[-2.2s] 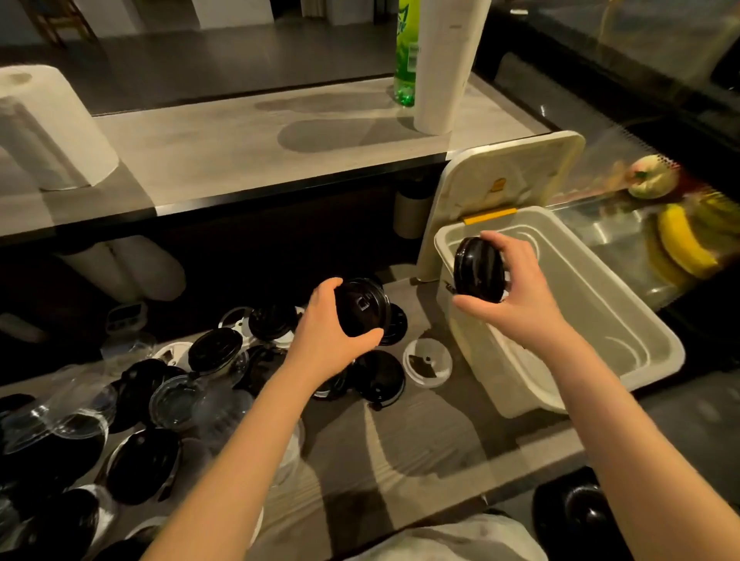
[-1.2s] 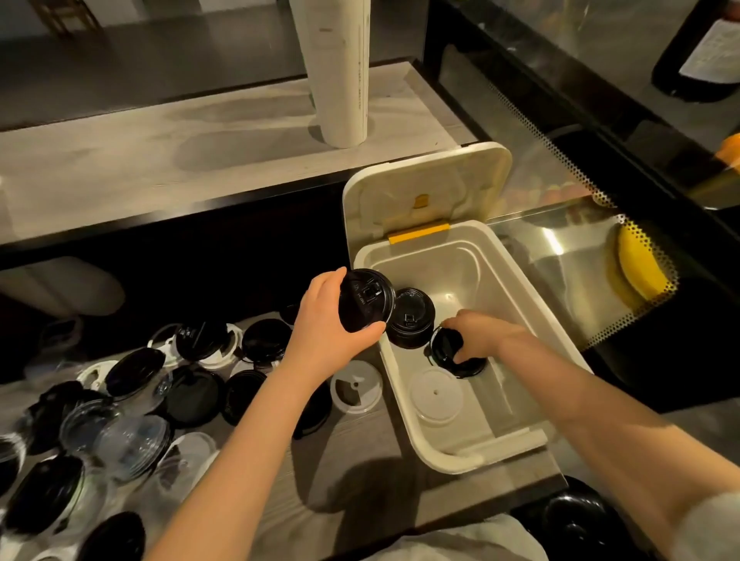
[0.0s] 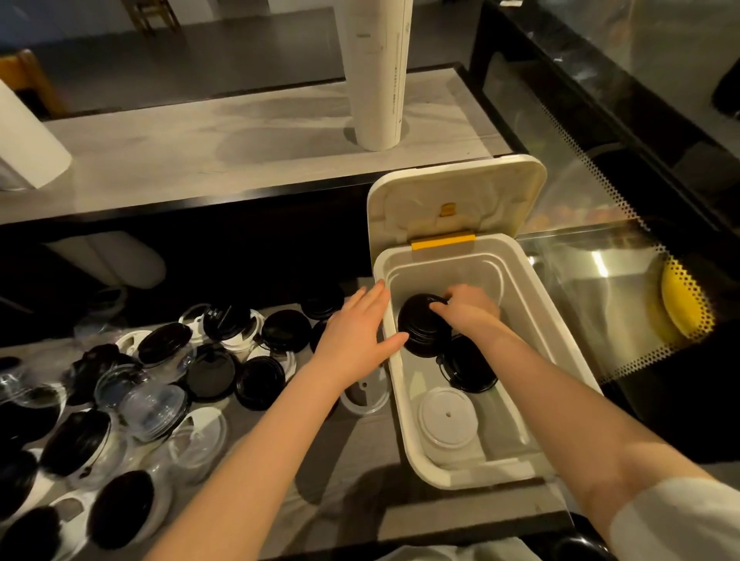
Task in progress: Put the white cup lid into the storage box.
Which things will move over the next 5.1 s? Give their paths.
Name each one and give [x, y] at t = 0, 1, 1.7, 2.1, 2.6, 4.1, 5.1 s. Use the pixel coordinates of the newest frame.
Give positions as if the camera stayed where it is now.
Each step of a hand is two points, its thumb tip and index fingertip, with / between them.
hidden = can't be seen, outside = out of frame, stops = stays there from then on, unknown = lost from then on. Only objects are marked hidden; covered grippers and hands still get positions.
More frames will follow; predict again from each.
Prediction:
white cup lid: [365, 393] [349, 384] [312, 311] [450, 314] [440, 416] [449, 415] [449, 415]
black cup lid: [260, 382] [262, 377] [254, 323] [351, 316] [374, 333] [427, 316] [432, 314]
black cup lid: [317, 396] [317, 396] [317, 396] [317, 396] hidden hidden [298, 393]
left hand: [407, 330]/[387, 276] [269, 399]/[256, 347] [269, 342]/[234, 284] [366, 336]/[338, 268] [389, 351]/[356, 288] [404, 325]/[383, 275] [272, 372]/[254, 345]
right hand: [431, 301]/[446, 301] [334, 389]/[361, 346] [288, 331]/[341, 276] [427, 338]/[462, 280] [462, 438]/[419, 386] [443, 299]/[455, 289] [290, 409]/[321, 369]

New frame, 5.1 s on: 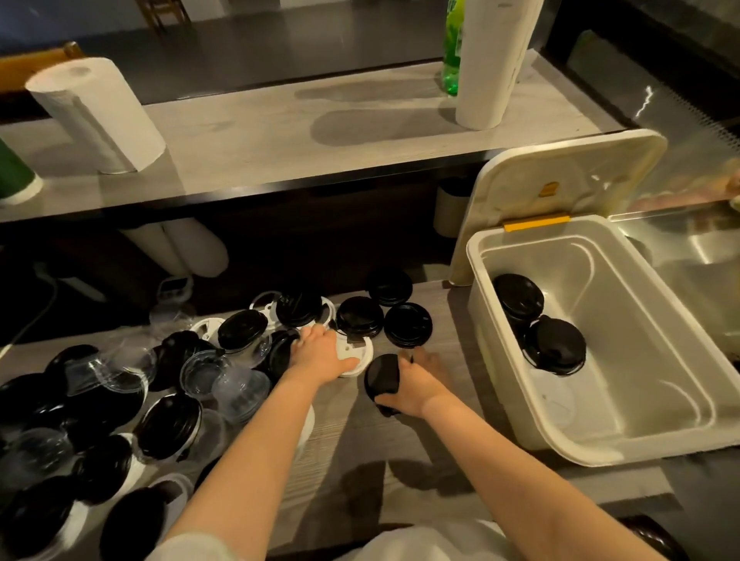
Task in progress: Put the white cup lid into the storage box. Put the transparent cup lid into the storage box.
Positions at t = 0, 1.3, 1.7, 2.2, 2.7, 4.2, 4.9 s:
black cup lid: [385, 378] [575, 304] [550, 341] stops
white cup lid: [353, 353] [506, 283] [520, 296] [580, 301] [546, 383] [550, 393] [550, 393]
left hand: [357, 357]/[332, 331] [529, 309]/[486, 248] [545, 319]/[499, 255] [603, 328]/[571, 249] [553, 357]/[513, 294] [436, 332]/[417, 295] [371, 332]/[356, 292]
right hand: [378, 394]/[401, 355] [570, 331]/[582, 293] [562, 359]/[556, 329] [575, 287]/[565, 269] [542, 370]/[528, 359] [519, 293]/[511, 275] [398, 336]/[424, 302]

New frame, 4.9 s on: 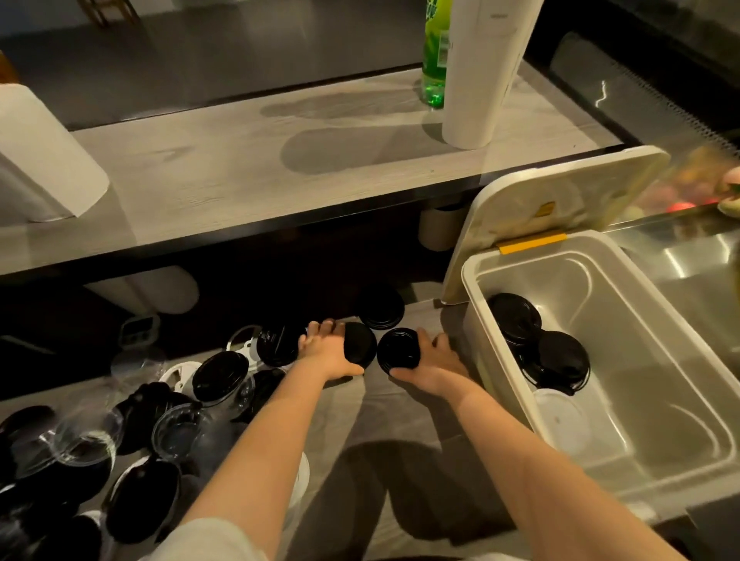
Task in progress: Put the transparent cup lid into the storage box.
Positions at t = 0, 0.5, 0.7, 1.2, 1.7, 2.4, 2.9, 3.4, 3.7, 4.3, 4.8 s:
black cup lid: [357, 345] [346, 364] [339, 357] [418, 324] [451, 318] [588, 306] [567, 354] [565, 362] stops
black cup lid: [399, 349] [405, 362] [402, 339] [534, 285] [508, 319] [514, 315] stops
black cup lid: [379, 307] [379, 307] [379, 307] [379, 307] [379, 307] [379, 307] [379, 307] [379, 307] [379, 307] [379, 307] [381, 346]
black cup lid: [279, 344] [279, 344] [279, 344] [279, 344] [279, 344] [279, 344] [279, 344] [279, 344] [279, 344] [279, 344] [304, 351]
left hand: [364, 367]/[343, 321] [361, 385]/[324, 341] [357, 379]/[315, 326] [438, 348]/[387, 282] [474, 341]/[417, 274] [553, 355]/[516, 284] [537, 361]/[502, 297] [524, 354]/[489, 300] [394, 379]/[367, 341] [300, 371]/[283, 333] [304, 366]/[296, 367]
right hand: [393, 370]/[417, 328] [404, 363]/[416, 333] [401, 346]/[413, 313] [535, 286]/[549, 263] [510, 313]/[521, 292] [586, 299]/[589, 272] [568, 335]/[546, 321] [547, 310]/[541, 285] [429, 334]/[416, 308] [382, 359]/[379, 314] [368, 366]/[380, 364]

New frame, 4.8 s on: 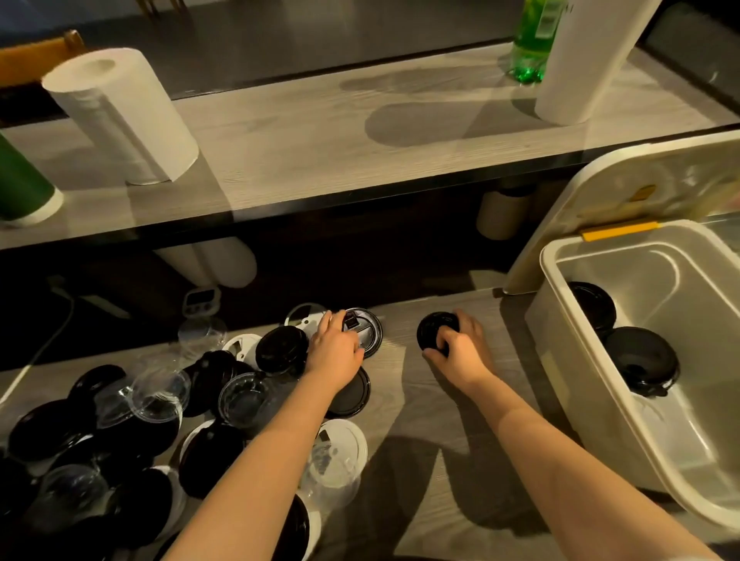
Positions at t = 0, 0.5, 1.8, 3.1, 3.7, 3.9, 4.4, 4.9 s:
black cup lid: [438, 332] [436, 337] [312, 366] [482, 346] [648, 349] [641, 349] stops
black cup lid: [361, 331] [362, 336] [306, 366] [485, 345] [655, 348] [646, 348] [639, 349] [640, 348]
transparent cup lid: [330, 477] [330, 477] [330, 477] [620, 354] [735, 416] [715, 429] [707, 447] [701, 438]
left hand: [364, 345]/[355, 346] [362, 337]/[349, 306] [281, 365]/[289, 357] [462, 344]/[464, 332] [636, 343]/[650, 333] [627, 346]/[640, 336] stops
right hand: [427, 350]/[439, 349] [427, 366]/[438, 317] [327, 360]/[325, 338] [594, 362]/[640, 317] [731, 426]/[681, 384] [727, 441]/[670, 404] [710, 451]/[646, 398] [692, 446]/[671, 419]

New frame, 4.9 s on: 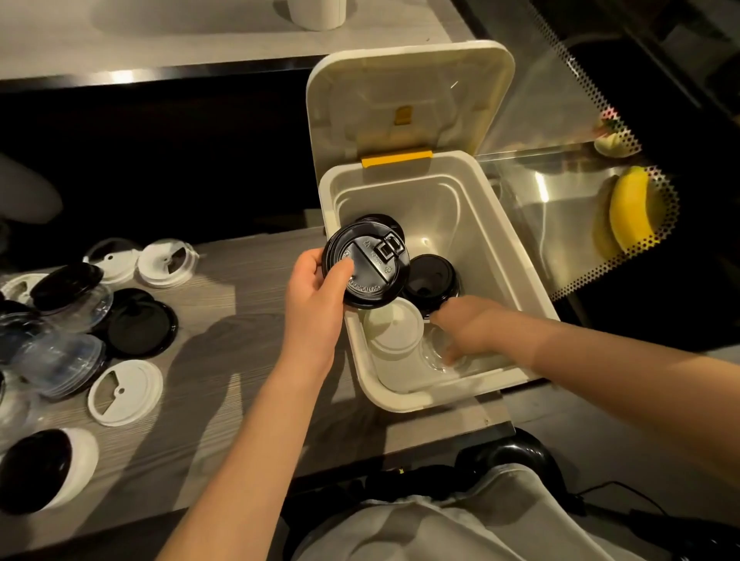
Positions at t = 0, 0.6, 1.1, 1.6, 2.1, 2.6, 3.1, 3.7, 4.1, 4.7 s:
black cup lid: [365, 265] [379, 245] [400, 202] [374, 235] stops
black cup lid: [365, 263] [379, 243] [400, 199] [373, 232] stops
white cup lid: [125, 392] [125, 392] [125, 392] [125, 392] [121, 394] [116, 396] [81, 341] outside outside [120, 278]
black cup lid: [35, 470] [35, 470] [35, 470] [35, 470] [35, 470] [35, 470] [35, 470] [19, 481] [30, 445] [233, 249]
left hand: [346, 260]/[350, 251] [365, 241]/[361, 222] [349, 251]/[329, 206] [350, 253]/[327, 208] [177, 310]/[160, 278] [23, 410]/outside outside/[11, 338] outside outside [56, 267]/[80, 275]
right hand: [446, 357]/[442, 338] [401, 223]/[391, 204] [407, 187]/[415, 190] [382, 210]/[405, 209] [226, 262]/[227, 226] [76, 413]/[124, 362] [30, 391]/[64, 305] outside [1, 492]/[2, 406] [186, 284]/[232, 221]

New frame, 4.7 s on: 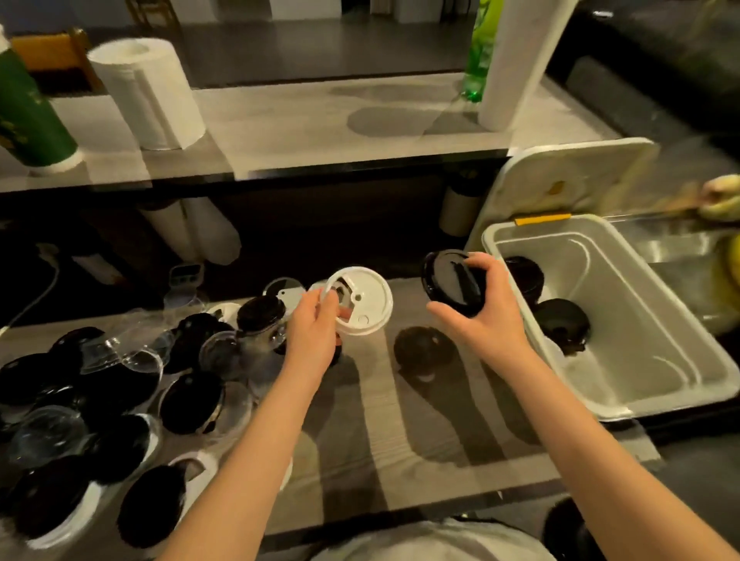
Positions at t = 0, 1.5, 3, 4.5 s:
white cup lid: [357, 301] [538, 258] [599, 278] [569, 363]
black cup lid: [454, 281] [565, 318] [574, 326] [574, 326]
left hand: [329, 289]/[345, 295] [483, 255]/[492, 263] [528, 257]/[507, 246] [318, 372]/[299, 343]
right hand: [429, 304]/[462, 259] [560, 335]/[553, 304] [561, 307]/[541, 263] [369, 343]/[363, 316]

